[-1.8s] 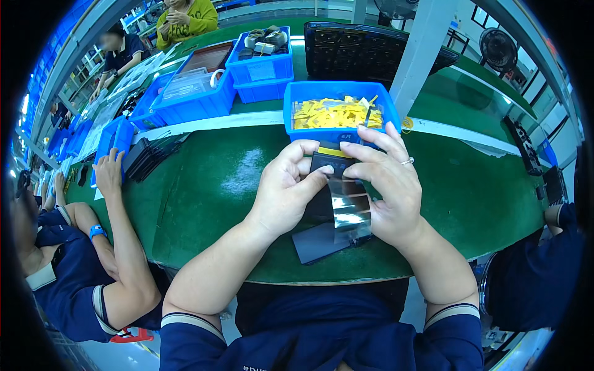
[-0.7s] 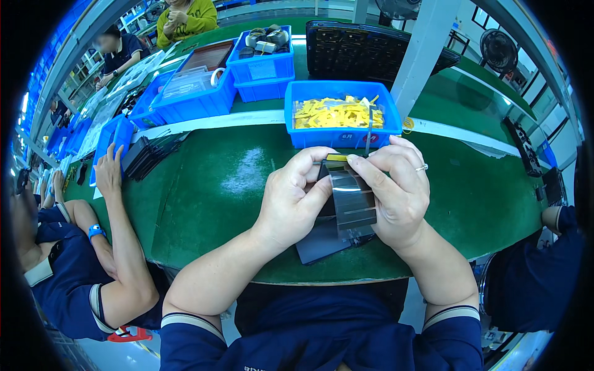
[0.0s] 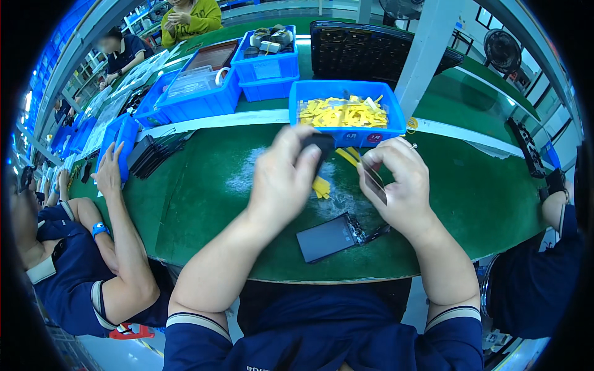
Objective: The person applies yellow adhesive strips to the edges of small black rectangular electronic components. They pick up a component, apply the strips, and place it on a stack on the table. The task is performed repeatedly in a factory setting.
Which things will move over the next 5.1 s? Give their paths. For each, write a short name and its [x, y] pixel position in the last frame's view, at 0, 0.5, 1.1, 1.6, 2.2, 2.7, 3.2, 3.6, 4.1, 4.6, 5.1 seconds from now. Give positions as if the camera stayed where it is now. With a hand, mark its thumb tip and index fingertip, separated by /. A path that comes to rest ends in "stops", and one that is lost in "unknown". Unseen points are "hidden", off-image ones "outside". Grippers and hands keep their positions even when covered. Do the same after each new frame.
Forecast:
black rectangular component with flex cable: [316, 154] [236, 157] stops
black rectangular component with flex cable: [325, 238] [325, 238] [325, 238] [341, 227] [338, 193] [338, 195] [334, 190] [336, 189] [339, 182] [337, 188] [338, 182]
clear sheet of yellow and black adhesive strips: [368, 174] [364, 158] [386, 142] [392, 152] [378, 162] [369, 164] [369, 172] [391, 177] [364, 185] [358, 188] [364, 170]
left hand: [310, 150]/[308, 130] [320, 164]/[319, 147] [316, 171]/[311, 158] [348, 234]/[341, 205] [341, 179]/[345, 166] [342, 181]/[345, 167] [336, 175]/[337, 161] [336, 174]/[338, 161] [337, 174]/[337, 153] [338, 176]/[336, 158] [337, 176]/[333, 155]
right hand: [365, 173]/[371, 167] [351, 172]/[356, 160] [372, 152]/[372, 142] [376, 155]/[378, 143] [362, 168]/[361, 159] [359, 169]/[363, 162] [360, 174]/[363, 165] [368, 175]/[374, 165] [358, 186]/[363, 174] [363, 174]/[362, 162] [358, 170]/[367, 164]

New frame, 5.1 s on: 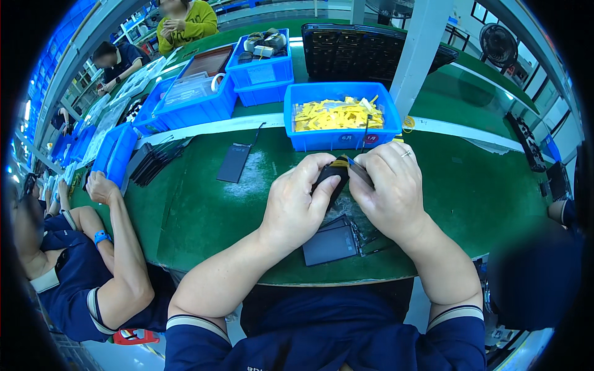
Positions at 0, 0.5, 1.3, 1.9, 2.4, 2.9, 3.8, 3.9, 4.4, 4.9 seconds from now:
black rectangular component with flex cable: [332, 185] [238, 160] [233, 162] stops
black rectangular component with flex cable: [329, 246] [329, 246] [329, 246] [343, 238] [336, 198] [335, 199] [328, 193] [328, 193] [330, 189] [331, 187]
clear sheet of yellow and black adhesive strips: [359, 173] [351, 166] [368, 151] [375, 152] [362, 164] [358, 169] [355, 168] [345, 174] stops
left hand: [333, 179]/[328, 159] [234, 130]/[229, 130] [312, 176]/[309, 164] [346, 250]/[342, 217] [337, 186]/[338, 173] [336, 184]/[341, 171] [329, 178]/[331, 163] [324, 176]/[327, 161] [327, 171]/[328, 154] [325, 176]/[326, 155]
right hand: [353, 172]/[362, 166] [350, 179]/[357, 171] [359, 158]/[358, 144] [369, 158]/[369, 146] [359, 167]/[357, 160] [359, 171]/[357, 163] [357, 173]/[357, 165] [359, 175]/[359, 169] [353, 186]/[356, 178] [363, 180]/[359, 167]

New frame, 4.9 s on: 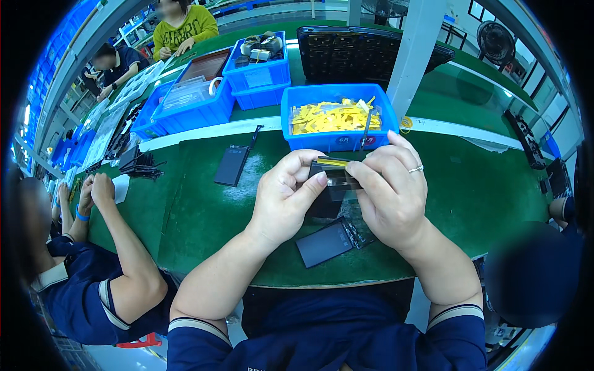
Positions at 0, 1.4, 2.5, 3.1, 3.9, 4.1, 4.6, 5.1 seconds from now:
black rectangular component with flex cable: [327, 189] [328, 187] [233, 165] stops
clear sheet of yellow and black adhesive strips: [342, 180] [354, 174] [342, 171] [353, 159] [342, 187] [347, 180] [346, 195] [349, 199]
left hand: [322, 178]/[323, 157] [330, 180]/[327, 159] [325, 173]/[327, 161] [325, 184]/[322, 173] [269, 106]/[266, 98] [248, 81]/[246, 65] [252, 81]/[247, 72] [248, 60]/[242, 52]
right hand: [360, 182]/[355, 169] [350, 178]/[357, 172] [344, 176]/[346, 169] [355, 165]/[356, 157] [347, 186]/[348, 180] [355, 183]/[355, 176] [354, 196]/[354, 192] [354, 202]/[353, 193]

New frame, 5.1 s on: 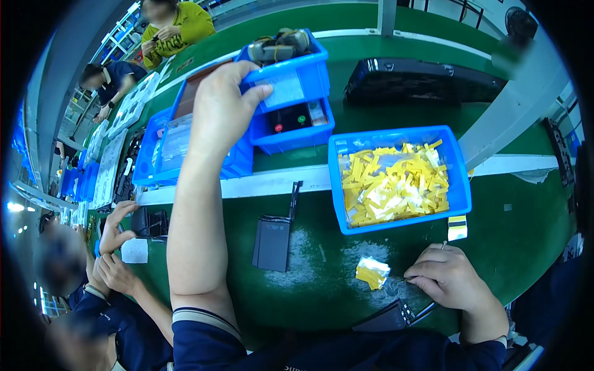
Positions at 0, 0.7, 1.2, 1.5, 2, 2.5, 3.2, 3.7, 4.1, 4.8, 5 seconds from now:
black rectangular component with flex cable: [381, 320] [381, 320] [390, 316] [389, 313] [388, 291] [388, 293] [389, 296] [388, 300] [389, 300] [397, 314] [397, 312]
clear sheet of yellow and black adhesive strips: [407, 280] [409, 277] [428, 245] [429, 252] [417, 278] [410, 276] [415, 273] [411, 271] [427, 284] [410, 287] [406, 286]
blue bin of tape rolls: [283, 70] [282, 87] stops
left hand: [264, 89]/[253, 76] [265, 126]/[257, 109] [391, 324]/[389, 296] [389, 317]/[392, 293] [393, 274]/[393, 258] [392, 281]/[391, 262] [393, 280]/[393, 262] [390, 280]/[392, 260] [391, 277]/[392, 262] [393, 283]/[391, 263] [394, 282]/[393, 260]
right hand: [411, 283]/[411, 275] [412, 279]/[413, 275] [431, 252]/[432, 241] [433, 258]/[434, 245] [423, 280]/[427, 273] [419, 278]/[419, 271] [413, 277]/[420, 271] [417, 278]/[423, 275] [425, 284]/[432, 291] [426, 290]/[428, 291] [422, 288]/[423, 288]

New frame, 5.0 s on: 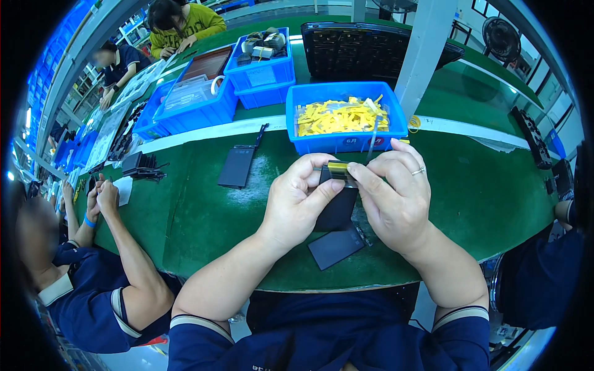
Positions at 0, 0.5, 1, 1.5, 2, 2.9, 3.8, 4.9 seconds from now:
black rectangular component with flex cable: [336, 197] [340, 199] [274, 162] [235, 168] stops
black rectangular component with flex cable: [336, 245] [336, 245] [336, 245] [336, 245] [336, 245] [337, 206] [336, 206] [334, 192]
clear sheet of yellow and black adhesive strips: [343, 173] [352, 174] [350, 179] [346, 177] [358, 170] [355, 181] [349, 177] [346, 174]
left hand: [336, 184]/[335, 165] [343, 190]/[339, 170] [264, 137]/[264, 131] [319, 173]/[319, 155] [318, 177]/[315, 165] [342, 194]/[345, 181] [338, 193]/[339, 179] [333, 183]/[332, 159]
right hand: [362, 183]/[357, 171] [360, 180]/[365, 173] [357, 189]/[363, 185] [351, 188]/[356, 182] [364, 168]/[365, 162] [359, 178]/[358, 172] [356, 183]/[360, 177] [357, 187]/[360, 180]

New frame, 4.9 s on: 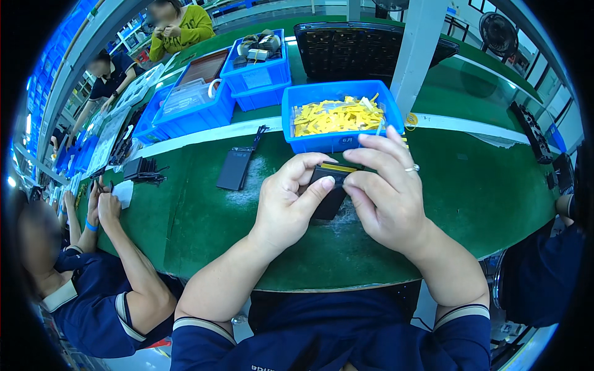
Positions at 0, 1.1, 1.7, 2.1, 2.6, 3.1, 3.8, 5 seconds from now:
black rectangular component with flex cable: [329, 192] [314, 169] [238, 161] [235, 163] [232, 165] [232, 165] [232, 165] hidden
clear sheet of yellow and black adhesive strips: [342, 173] [337, 181] [334, 183] hidden hidden hidden hidden hidden
left hand: [329, 182]/[328, 159] [311, 166]/[309, 150] [246, 171]/[225, 149] [272, 148]/[260, 123] [297, 168]/[302, 159] [311, 193]/[324, 178] [305, 198]/[311, 183] [310, 104]/[310, 89]
right hand: [353, 186]/[355, 179] [353, 189]/[359, 186] [349, 188]/[353, 187] [333, 186]/[336, 186] [334, 183]/[333, 182] [357, 167]/[357, 168] [369, 165]/[367, 162] [363, 179]/[362, 179]

